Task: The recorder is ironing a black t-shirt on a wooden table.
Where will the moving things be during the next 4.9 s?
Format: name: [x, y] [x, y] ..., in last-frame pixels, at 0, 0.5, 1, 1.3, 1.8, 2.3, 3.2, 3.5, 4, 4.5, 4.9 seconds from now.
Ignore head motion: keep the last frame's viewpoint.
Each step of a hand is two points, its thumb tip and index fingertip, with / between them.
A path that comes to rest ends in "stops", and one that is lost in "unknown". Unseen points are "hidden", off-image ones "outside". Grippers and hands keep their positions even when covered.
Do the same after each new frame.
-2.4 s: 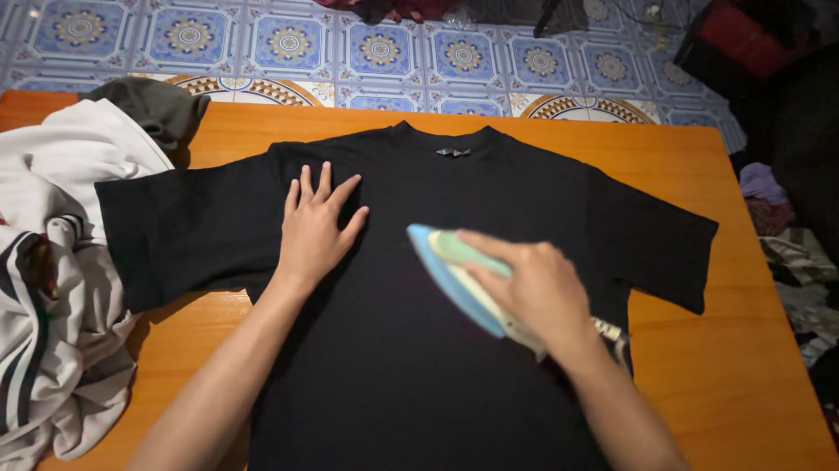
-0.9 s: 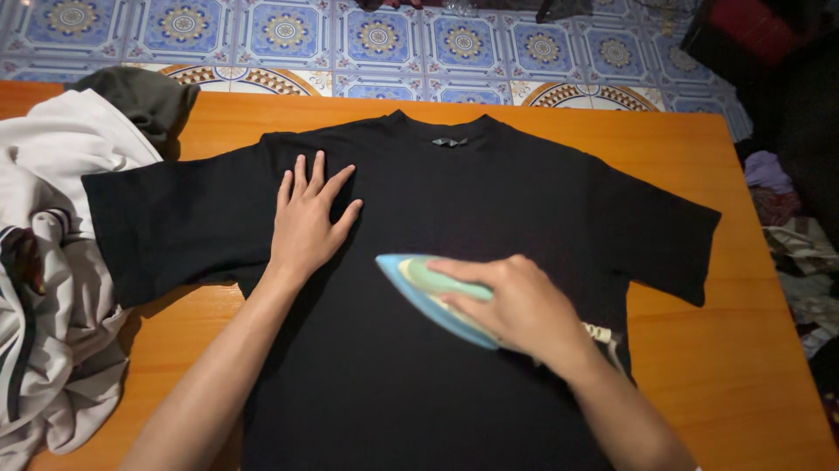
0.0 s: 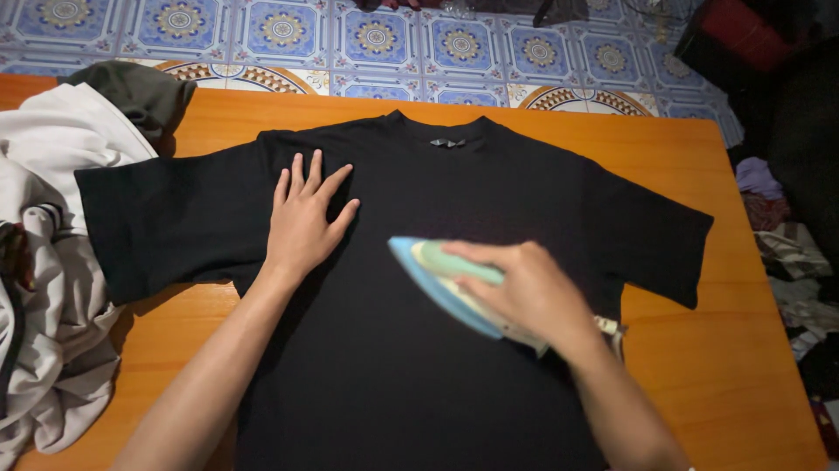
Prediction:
blue and cream clothes iron: [471, 290] [482, 277] [462, 299] [461, 301] [480, 287] [468, 295] [455, 311] [476, 287] [467, 295] [476, 281] [491, 277]
right hand: [466, 285]/[446, 246] [473, 266]/[461, 232] [458, 300]/[434, 264] [456, 306]/[432, 273] [473, 279]/[456, 241] [464, 296]/[444, 264] [451, 323]/[425, 286] [469, 285]/[452, 249] [459, 291]/[439, 249] [473, 271]/[457, 240] [486, 267]/[472, 230]

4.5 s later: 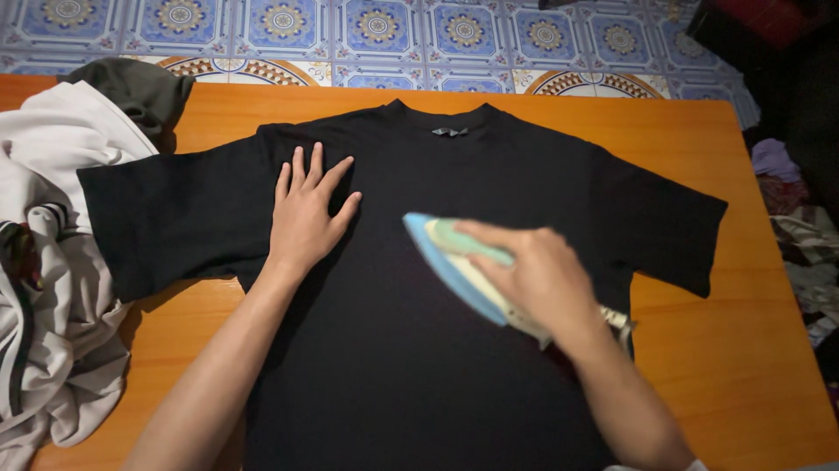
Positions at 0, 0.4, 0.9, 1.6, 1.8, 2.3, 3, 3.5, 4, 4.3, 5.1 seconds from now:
blue and cream clothes iron: [477, 275] [492, 271] [451, 306] [508, 251] [499, 259] [457, 298] [472, 279] [441, 316] [497, 260] [463, 289] [481, 267]
right hand: [473, 265]/[458, 233] [487, 260]/[473, 223] [444, 311]/[414, 281] [505, 235]/[495, 191] [495, 248]/[484, 206] [450, 298]/[428, 263] [469, 272]/[451, 234] [436, 329]/[407, 297] [491, 246]/[479, 205] [460, 290]/[438, 255] [473, 258]/[456, 220]

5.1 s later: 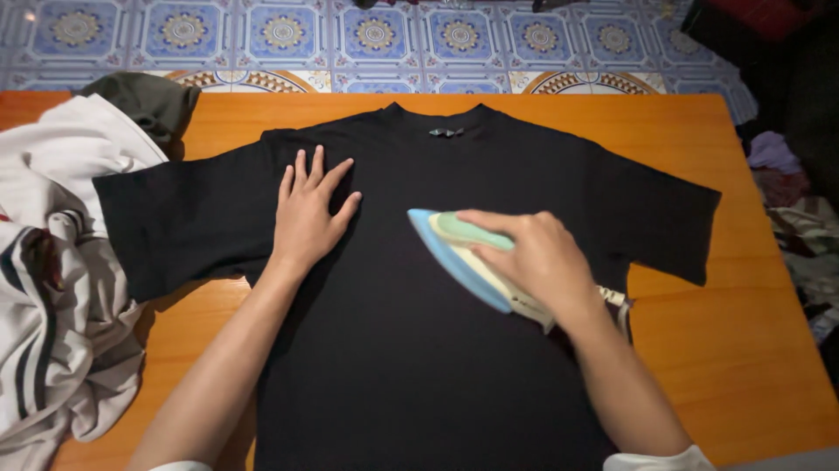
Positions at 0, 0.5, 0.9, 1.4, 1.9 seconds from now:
blue and cream clothes iron: [484, 264] [457, 294] [498, 248] [454, 294] [530, 230]
right hand: [475, 256]/[458, 219] [448, 296]/[424, 263] [490, 231]/[482, 194] [444, 298]/[420, 264] [521, 212]/[520, 178]

